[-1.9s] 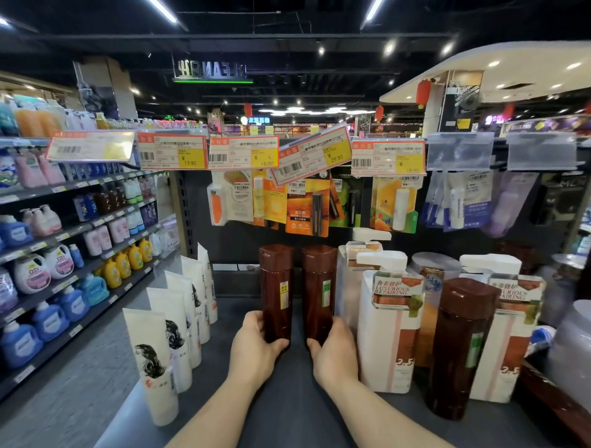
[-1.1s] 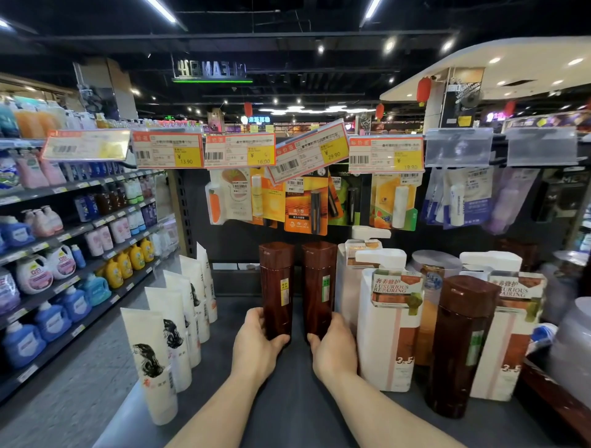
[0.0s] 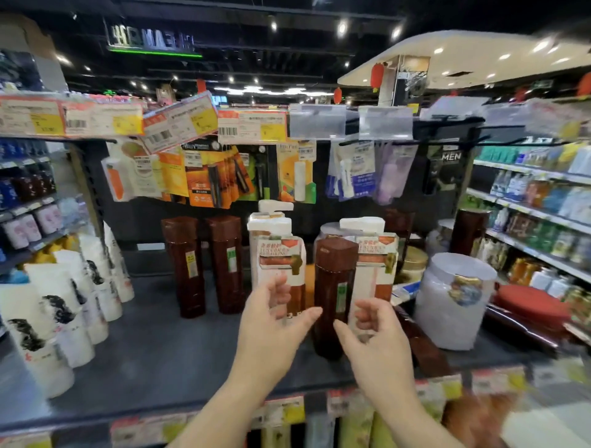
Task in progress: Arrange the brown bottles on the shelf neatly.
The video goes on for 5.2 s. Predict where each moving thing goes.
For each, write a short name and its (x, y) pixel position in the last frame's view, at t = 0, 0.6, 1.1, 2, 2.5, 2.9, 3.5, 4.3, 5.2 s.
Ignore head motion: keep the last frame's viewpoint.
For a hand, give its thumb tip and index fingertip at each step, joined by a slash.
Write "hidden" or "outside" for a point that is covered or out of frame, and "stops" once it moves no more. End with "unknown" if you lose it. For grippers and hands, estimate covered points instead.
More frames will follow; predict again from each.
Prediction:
brown bottle with green sticker: (332, 296) (270, 280) (222, 277) (212, 236) stops
brown bottle with green sticker: (423, 346) (423, 346) (423, 346) (423, 346) (402, 337) (434, 298) (266, 296) (230, 293) (231, 291)
left hand: (318, 312)/(294, 279) (284, 316)/(277, 286) (233, 324)/(225, 291) (300, 322)/(286, 289) (401, 339)/(399, 306) (451, 344)/(417, 288) (294, 328)/(268, 293) (232, 338)/(218, 310) (232, 339)/(226, 314)
right hand: (332, 321)/(350, 305) (270, 324)/(271, 290) (225, 319)/(240, 283) (341, 317)/(340, 305) (401, 358)/(406, 314) (444, 264)/(446, 264) (270, 315)/(270, 288) (224, 328)/(230, 305) (224, 329)/(229, 313)

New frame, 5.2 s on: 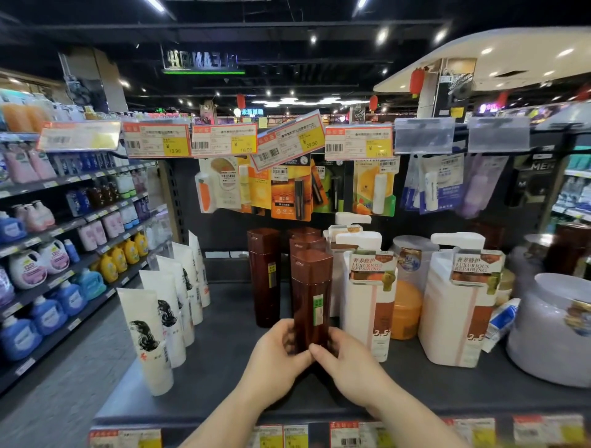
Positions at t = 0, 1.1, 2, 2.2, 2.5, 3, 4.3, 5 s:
brown bottle with yellow sticker: (568, 252) (568, 252) (568, 252) (568, 252) (568, 252) (568, 252) (473, 278) (244, 316)
left hand: (319, 353)/(311, 327) (314, 361)/(308, 333) (318, 341)/(299, 307) (356, 339)/(340, 305) (527, 344)/(496, 304) outside (503, 322)/(476, 270) (243, 333)/(241, 303)
right hand: (311, 342)/(311, 325) (314, 352)/(313, 330) (330, 344)/(334, 314) (376, 340)/(374, 314) (513, 326)/(507, 295) outside (513, 252)/(495, 181) (254, 258)/(250, 227)

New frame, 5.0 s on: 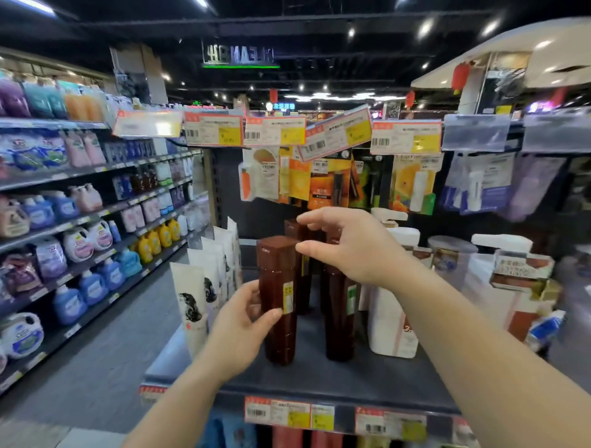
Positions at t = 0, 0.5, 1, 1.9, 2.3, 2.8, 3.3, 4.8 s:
brown bottle with yellow sticker: (278, 299) (294, 297) (294, 283) (306, 273) stops
brown bottle with green sticker: (529, 248) (529, 248) (529, 248) (529, 248) (529, 248) (533, 275) outside (350, 325)
left hand: (278, 314)/(278, 286) (298, 333)/(286, 309) (298, 316)/(290, 294) (439, 296)/(426, 259) (589, 297)/(564, 245) (590, 310)/(572, 265) outside (348, 374)/(345, 342)
right hand: (296, 244)/(293, 215) (293, 252)/(290, 241) (295, 239)/(294, 230) (443, 239)/(423, 221) outside/(580, 217) (530, 251)/(525, 226) outside (350, 293)/(348, 252)

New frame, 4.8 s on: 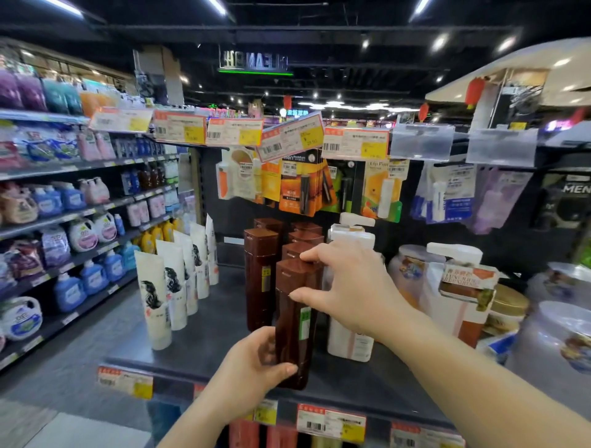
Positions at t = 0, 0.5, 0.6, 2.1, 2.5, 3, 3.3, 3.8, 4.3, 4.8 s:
brown bottle with yellow sticker: (260, 279) (260, 279) (260, 279) (260, 279) (260, 279) (260, 279) (260, 279) (260, 279) (260, 279) (254, 241)
brown bottle with yellow sticker: hidden hidden hidden outside outside (479, 363) (236, 303) (229, 299) (247, 303) (248, 308)
left hand: (292, 371)/(294, 340) (318, 338)/(295, 284) (371, 345)/(344, 287) outside outside (465, 382)/(431, 328) (254, 327)/(246, 287) (255, 325)/(244, 300) (256, 345)/(252, 311) (253, 352)/(252, 314)
right hand: (288, 288)/(296, 250) (357, 290)/(355, 242) (382, 302)/(377, 252) outside outside (443, 270)/(417, 245) (222, 240)/(217, 218) (234, 243)/(230, 239) (263, 229)/(264, 219) (247, 243)/(250, 223)

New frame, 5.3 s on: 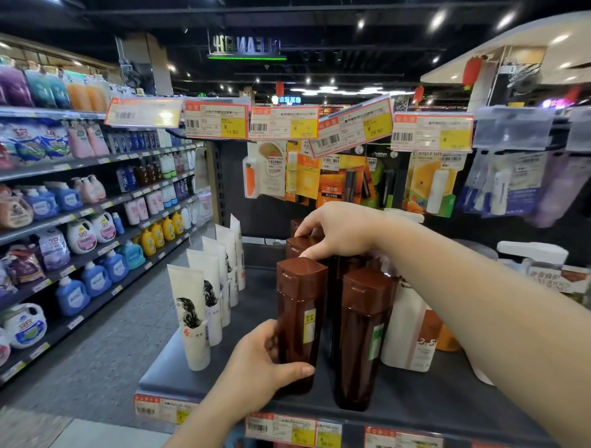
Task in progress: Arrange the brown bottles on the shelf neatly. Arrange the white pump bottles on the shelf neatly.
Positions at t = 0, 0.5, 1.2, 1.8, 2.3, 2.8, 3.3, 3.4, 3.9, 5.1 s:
brown bottle with yellow sticker: (295, 228) (295, 228) (295, 228) (298, 235) (303, 235) (311, 237) stops
white pump bottle: (537, 275) (537, 275) (537, 275) (537, 275) (537, 275) (537, 275) (537, 275) (537, 275) (537, 275) (531, 322)
left hand: (309, 372)/(299, 330) (311, 376)/(300, 332) (263, 300)/(275, 292) (262, 300)/(284, 291) (268, 299)/(291, 291) (251, 286)/(269, 270) (278, 315)/(287, 288) (276, 323)/(285, 301) (384, 311)/(371, 276) (565, 367)/(503, 317)
right hand: (298, 253)/(291, 236) (299, 257)/(293, 239) (307, 216)/(304, 201) (300, 237)/(289, 221) (309, 238)/(293, 220) (351, 218)/(341, 205) (425, 241)/(414, 224) (408, 247)/(398, 234) (521, 248)/(507, 227) (551, 305)/(524, 250)

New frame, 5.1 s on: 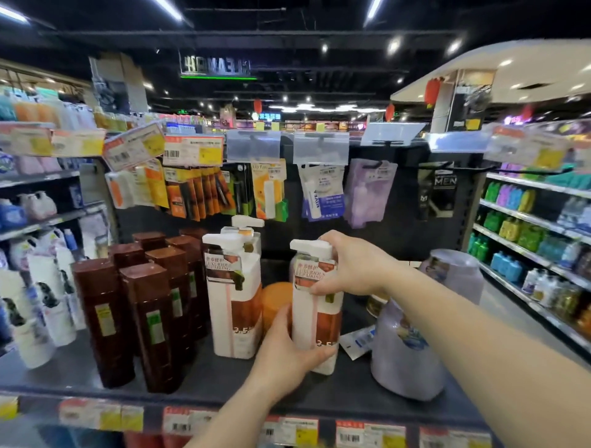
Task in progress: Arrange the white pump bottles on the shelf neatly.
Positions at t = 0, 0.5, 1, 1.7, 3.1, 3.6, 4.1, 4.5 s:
white pump bottle: (316, 308) (294, 321) (254, 331) (233, 329) stops
orange jar: (277, 304) (277, 304) (277, 304) (277, 304) (321, 334) (324, 328) (331, 323) (339, 323)
white and blue tube: (358, 341) (358, 341) (358, 341) (358, 341) (358, 341) (358, 341) (393, 309) (419, 285)
left hand: (333, 344)/(301, 305) (314, 354)/(277, 308) (273, 369)/(251, 320) (246, 369)/(216, 320) (333, 353)/(303, 300) (337, 340)/(301, 296) (346, 336)/(315, 296) (357, 334)/(327, 297)
right hand: (310, 291)/(312, 246) (288, 300)/(290, 253) (246, 314)/(250, 256) (279, 298)/(285, 265) (334, 312)/(319, 288) (444, 282)/(435, 278) (415, 322)/(424, 330) (422, 302)/(422, 297)

